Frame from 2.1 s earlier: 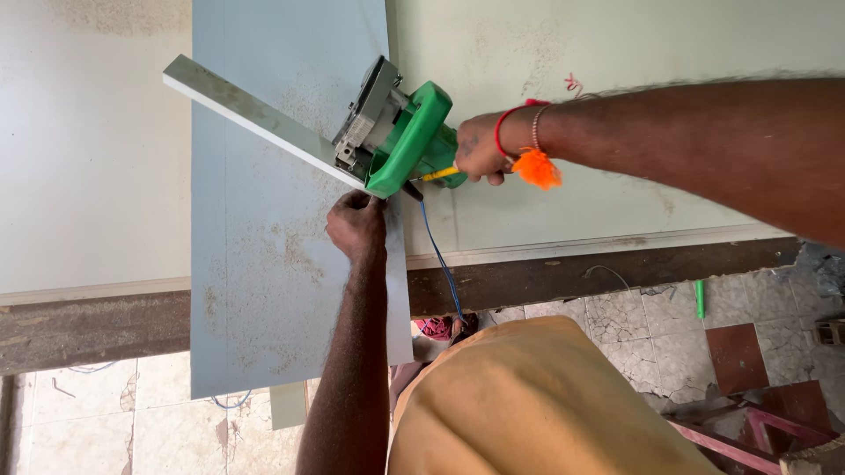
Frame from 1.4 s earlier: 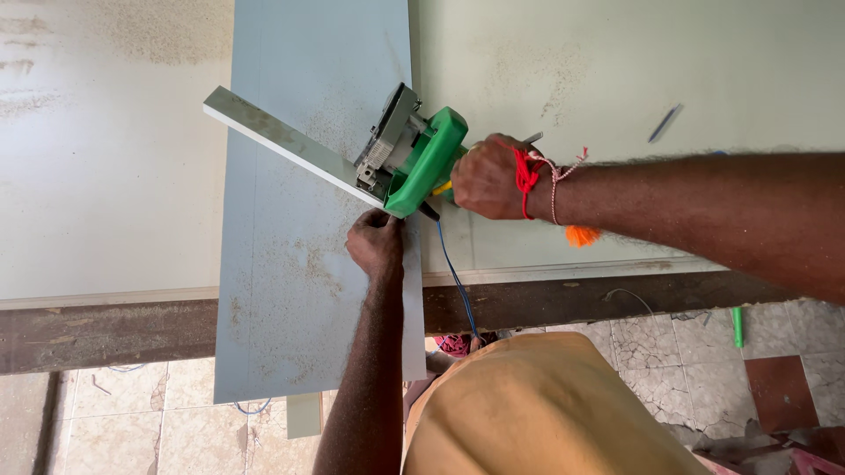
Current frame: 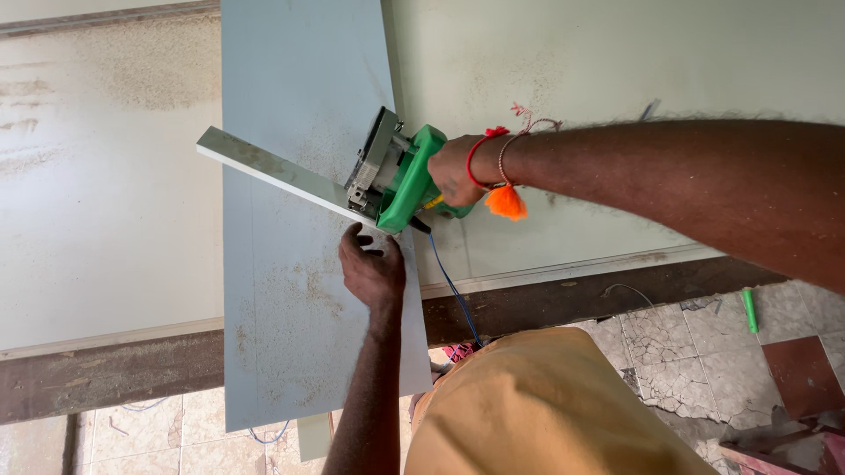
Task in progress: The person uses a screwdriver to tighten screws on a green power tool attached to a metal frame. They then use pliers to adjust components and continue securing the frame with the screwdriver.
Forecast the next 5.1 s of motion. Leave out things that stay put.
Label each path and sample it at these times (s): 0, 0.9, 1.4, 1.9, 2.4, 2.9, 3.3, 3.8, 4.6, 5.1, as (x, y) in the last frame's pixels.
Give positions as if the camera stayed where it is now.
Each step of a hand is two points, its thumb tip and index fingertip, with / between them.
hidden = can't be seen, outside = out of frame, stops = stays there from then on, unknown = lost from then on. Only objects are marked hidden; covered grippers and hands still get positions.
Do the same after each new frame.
green circular saw with attached metal guide bar: (401, 175) (420, 167) (422, 167) (417, 165) (423, 161) (420, 166) (412, 168) (416, 166) (425, 170) (420, 173)
yellow screwdriver: (440, 198) (464, 183) (477, 182) (465, 188) (470, 179) (476, 193) (473, 191) (468, 189) (467, 194) (456, 199)
left hand: (390, 240)/(361, 225) (426, 218)/(421, 208) (427, 217)/(421, 210) (429, 218)/(421, 208) (435, 212)/(417, 189) (419, 230)/(441, 219) (414, 234)/(390, 236) (433, 222)/(408, 194) (399, 228)/(394, 225) (396, 228)/(391, 226)
right hand: (463, 192)/(475, 195) (484, 185)/(508, 177) (495, 175)/(486, 179) (495, 177)/(499, 168) (498, 169)/(506, 163) (492, 194)/(515, 198) (487, 198)/(499, 185) (488, 182)/(501, 182) (483, 193)/(498, 191) (485, 200)/(491, 199)

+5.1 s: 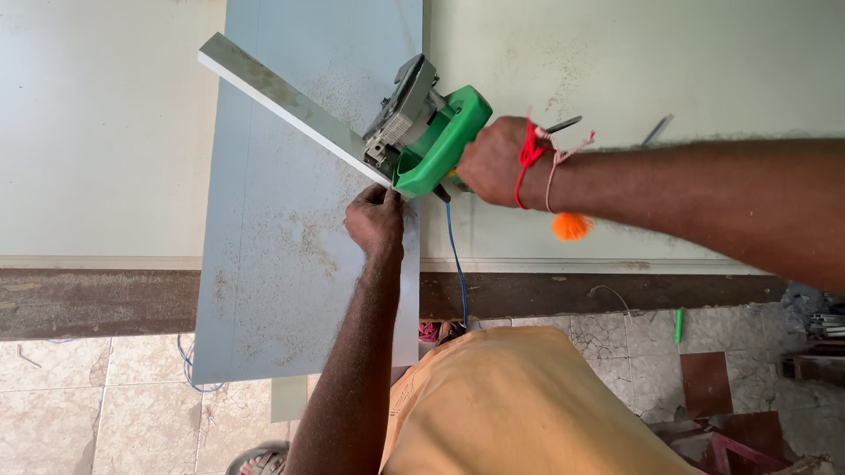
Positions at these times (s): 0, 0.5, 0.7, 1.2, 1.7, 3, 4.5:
green circular saw with attached metal guide bar: (428, 135) (418, 132) (418, 134) (434, 138) (432, 125) (390, 71) hidden
yellow screwdriver: (458, 170) (458, 169) (452, 168) (452, 175) (437, 162) (465, 119) hidden
left hand: (393, 190)/(386, 186) (389, 189)/(384, 186) (389, 192)/(383, 190) (410, 186)/(416, 143) (440, 160)/(427, 130) (398, 87)/(392, 70) (427, 365)/(418, 357)
right hand: (495, 176)/(501, 175) (485, 176)/(496, 172) (482, 167)/(494, 166) (492, 176)/(493, 171) (483, 163)/(494, 162) (550, 445)/(552, 439) (480, 428)/(474, 418)

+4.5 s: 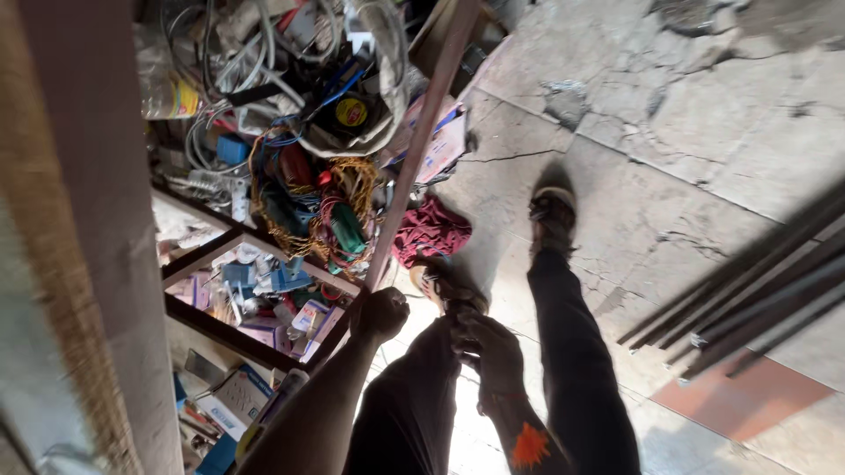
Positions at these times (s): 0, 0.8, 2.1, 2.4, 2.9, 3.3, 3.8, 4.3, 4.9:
green drill with red cord: (343, 226) (343, 226) (431, 204) (446, 203) (460, 200) (430, 126) (403, 135) stops
left hand: (406, 301)/(402, 297) (340, 219)/(336, 178) (411, 207)/(403, 198) (421, 210)/(415, 198) (436, 205)/(430, 191) (412, 134)/(397, 129) (436, 172)/(397, 165) (494, 256)/(497, 239) (513, 340)/(485, 309)

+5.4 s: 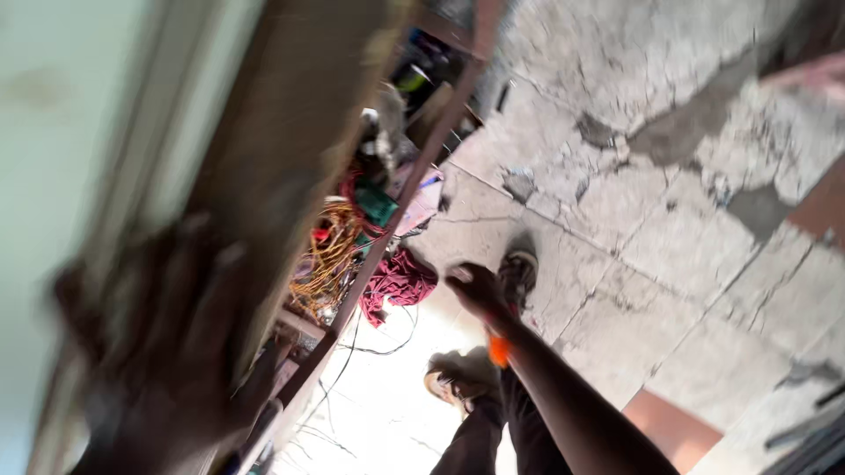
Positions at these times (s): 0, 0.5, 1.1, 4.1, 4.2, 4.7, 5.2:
blue-handled pliers: hidden hidden (332, 397) hidden hidden outside outside
left hand: (372, 305)/(353, 288) (381, 288)/(364, 280) (371, 354)/(351, 340) outside outside outside outside
right hand: (438, 280)/(442, 272) (364, 240)/(361, 235) (313, 467)/outside outside outside outside outside

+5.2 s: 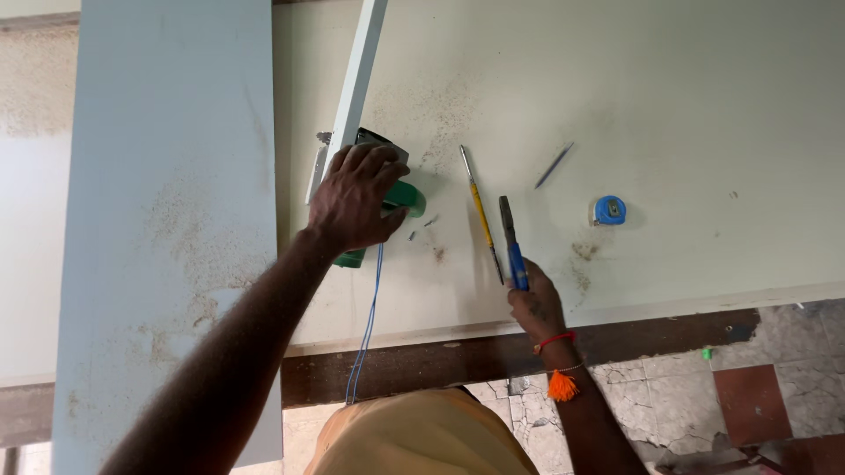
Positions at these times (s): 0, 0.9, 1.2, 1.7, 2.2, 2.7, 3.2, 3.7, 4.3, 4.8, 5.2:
green circular saw with attached metal guide bar: (363, 195) (375, 203) (350, 222) (347, 233) (346, 230) (349, 233) (347, 233) (348, 232) (352, 228) (354, 229) (358, 224)
yellow screwdriver: (482, 215) (479, 233) (468, 230) (439, 260) (423, 258) (427, 261) (422, 263) (423, 262) (418, 254) (407, 233) (400, 228)
blue-handled pliers: (512, 248) (545, 245) stops
left hand: (405, 208)/(400, 172) (350, 206)/(336, 195) (330, 215)/(324, 191) (347, 208)/(327, 184) (339, 213)/(323, 182) (338, 212)/(327, 182) (338, 213)/(328, 179) (335, 211)/(326, 175) (339, 207)/(324, 171) (340, 203)/(331, 168) (342, 199)/(331, 162)
right hand: (517, 294)/(517, 262) (483, 247)/(483, 252) (472, 263)/(457, 249) (453, 287)/(434, 264) (440, 283)/(418, 250) (445, 279)/(414, 258) (440, 280)/(415, 252) (431, 260)/(409, 285) (418, 247)/(410, 272) (416, 248)/(425, 251) (399, 233)/(408, 260)

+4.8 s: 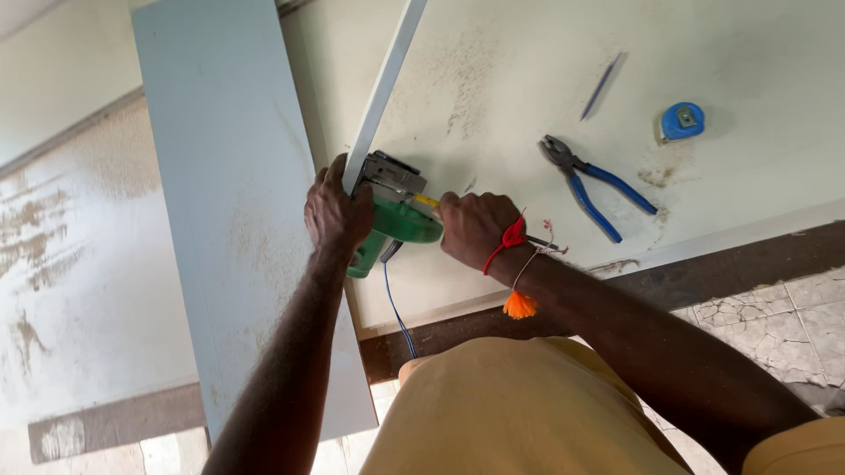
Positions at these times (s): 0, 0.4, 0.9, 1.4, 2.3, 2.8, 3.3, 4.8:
green circular saw with attached metal guide bar: (388, 210) (390, 204) (395, 208) (379, 212) (369, 211) (361, 195) (364, 192) (368, 192)
yellow screwdriver: (434, 203) (430, 198) (442, 197) (424, 185) (459, 215) (454, 195) stops
blue-handled pliers: (588, 182) (588, 182) (588, 182) (588, 182) (594, 203) (521, 290) (472, 268) (469, 265)
left hand: (365, 189)/(350, 156) (366, 185)/(348, 150) (371, 185)/(351, 147) (406, 199)/(411, 180) (416, 200)/(417, 190) (416, 181)/(415, 176) (420, 180)/(423, 177) (426, 183)/(426, 178)
right hand: (450, 216)/(461, 216) (432, 204)/(448, 228) (448, 215)/(455, 208) (417, 191)/(442, 215) (595, 252)/(587, 233) (512, 381)/(513, 317) (467, 337)/(468, 310) (475, 320)/(491, 291)

